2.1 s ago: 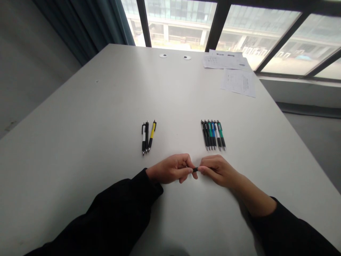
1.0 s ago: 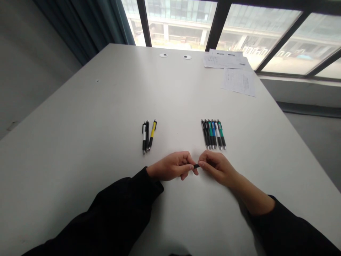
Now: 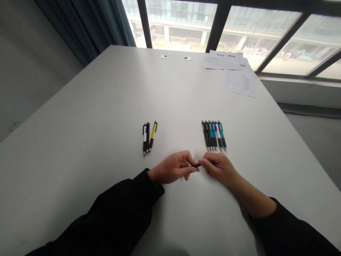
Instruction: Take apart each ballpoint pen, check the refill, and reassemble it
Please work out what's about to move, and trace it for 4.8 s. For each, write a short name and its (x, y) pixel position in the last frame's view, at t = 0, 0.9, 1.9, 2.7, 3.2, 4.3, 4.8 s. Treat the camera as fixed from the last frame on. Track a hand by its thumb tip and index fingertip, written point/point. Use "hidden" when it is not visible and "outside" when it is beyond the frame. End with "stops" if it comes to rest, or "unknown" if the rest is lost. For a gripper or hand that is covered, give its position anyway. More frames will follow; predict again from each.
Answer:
black ballpoint pen: (195, 166) (206, 160) (206, 160) (186, 148) (197, 136) (205, 134) (204, 136)
left hand: (199, 171)/(193, 166) (197, 181)/(201, 182) (197, 182)/(208, 163) (173, 133)/(177, 138) (175, 133)/(173, 134) (178, 136)/(177, 140) (160, 137)/(158, 133)
right hand: (199, 161)/(207, 171) (205, 153)/(204, 156) (205, 153)/(207, 156) (198, 162)/(197, 160) (204, 152)/(205, 157) (205, 149)/(206, 156) (205, 148)/(206, 156)

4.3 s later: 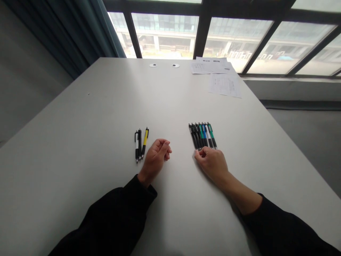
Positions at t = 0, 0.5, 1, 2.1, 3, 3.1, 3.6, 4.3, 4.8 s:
yellow pen with black grip: (145, 142) (145, 142) (137, 147) hidden hidden hidden hidden hidden hidden
left hand: (169, 142)/(169, 145) (152, 144)/(150, 140) (148, 143)/(146, 144) (141, 138)/(130, 128) (127, 127)/(133, 126) (128, 127)/(134, 127) (124, 129)/(136, 146) (126, 126)/(133, 162) (123, 126)/(133, 165)
right hand: (197, 151)/(199, 158) (197, 150)/(199, 158) (194, 154)/(200, 163) (258, 129)/(266, 113) (250, 134)/(251, 125) (251, 134)/(252, 125) (255, 135)/(251, 136) (253, 134)/(242, 149) (247, 135)/(237, 153)

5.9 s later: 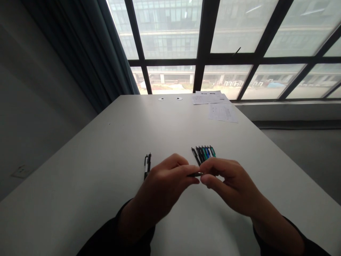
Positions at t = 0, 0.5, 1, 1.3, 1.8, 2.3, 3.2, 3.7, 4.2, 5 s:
yellow pen with black grip: (192, 175) (189, 175) (191, 176) (188, 178) (188, 176) (190, 174) (183, 178) (181, 176) (174, 170) (173, 177)
silver pen tip cone: hidden hidden hidden hidden (197, 174) (196, 174) (196, 176) (199, 170) (196, 183) (193, 185)
thin pen refill: hidden hidden hidden hidden hidden hidden hidden (194, 172) (189, 164) (191, 174)
left hand: (195, 180)/(200, 172) (194, 180)/(195, 181) (190, 177)/(196, 181) (189, 174)/(192, 179) (188, 175)/(189, 179) (189, 174)/(191, 177) (194, 182)/(192, 180) (189, 176)/(193, 177) (184, 168)/(188, 169) (189, 176)/(178, 184)
right hand: (197, 177)/(201, 183) (199, 175)/(197, 179) (200, 176)/(197, 177) (202, 180)/(196, 178) (196, 180)/(196, 177) (198, 177)/(196, 177) (198, 178)/(199, 180) (204, 174)/(203, 173) (198, 184)/(198, 187) (196, 175)/(197, 177)

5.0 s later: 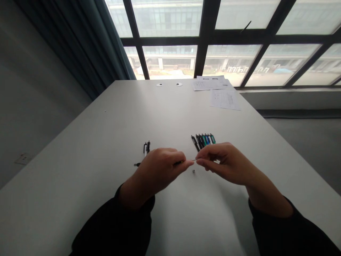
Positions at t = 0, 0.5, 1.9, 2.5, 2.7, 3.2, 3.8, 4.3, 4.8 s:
yellow pen with black grip: (173, 164) (156, 160) (151, 156) (177, 177) (187, 189) (191, 182) (194, 185) (190, 185) (193, 184)
thin pen refill: (192, 161) (183, 156) (191, 162) (201, 175) (193, 173) stops
small pen spring: hidden (196, 164) (197, 171) stops
left hand: (190, 163)/(179, 170) (183, 157)/(172, 164) (173, 158)/(173, 155) (187, 177)/(197, 179) (204, 196)/(207, 197) (205, 190)/(209, 188) (195, 186)/(194, 181) (190, 187)/(184, 179) (196, 191)/(199, 183)
right hand: (198, 162)/(198, 164) (198, 165)/(197, 168) (207, 169)/(208, 172) (203, 176)/(201, 177) (203, 176)/(201, 177) (205, 172)/(204, 173) (206, 172)/(206, 173) (205, 173)/(204, 174) (201, 175)/(200, 174)

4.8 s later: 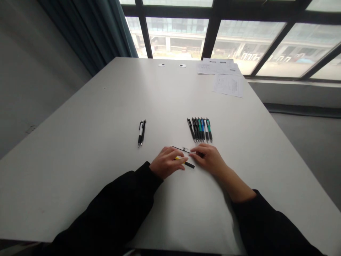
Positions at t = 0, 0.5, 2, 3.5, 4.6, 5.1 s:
yellow pen with black grip: (182, 161) (165, 147) (173, 154) (169, 154) (170, 160) (170, 160)
thin pen refill: (182, 150) (184, 147) (172, 139) (170, 138) (176, 142) hidden
left hand: (184, 167)/(187, 160) (168, 145)/(171, 143) (176, 157)/(179, 155) (170, 150)/(175, 149) (175, 156)/(178, 161) (174, 156)/(178, 158)
right hand: (191, 154)/(190, 153) (196, 154)/(199, 155) (184, 150)/(188, 144) (191, 149)/(190, 152) (186, 143)/(186, 145) (184, 153)/(180, 142)

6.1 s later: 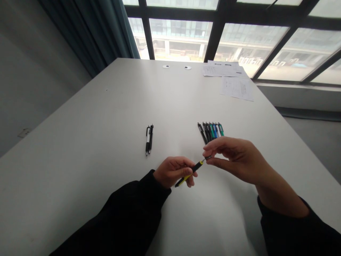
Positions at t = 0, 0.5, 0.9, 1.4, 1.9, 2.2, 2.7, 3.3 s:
yellow pen with black grip: (189, 174) (189, 176) (187, 179) (188, 175) (188, 177) (187, 174) (196, 163) (196, 165)
left hand: (195, 171)/(196, 171) (196, 172)/(196, 171) (198, 174)/(197, 175) (196, 170)/(197, 173) (198, 175)/(196, 173) (198, 174)/(195, 170) (199, 179)/(200, 164) (200, 197)/(201, 180)
right hand: (209, 164)/(205, 151) (206, 166)/(202, 160) (198, 165)/(210, 169) (201, 166)/(204, 163) (198, 163)/(214, 172) (197, 164)/(205, 168) (201, 142)/(207, 152) (193, 153)/(196, 160)

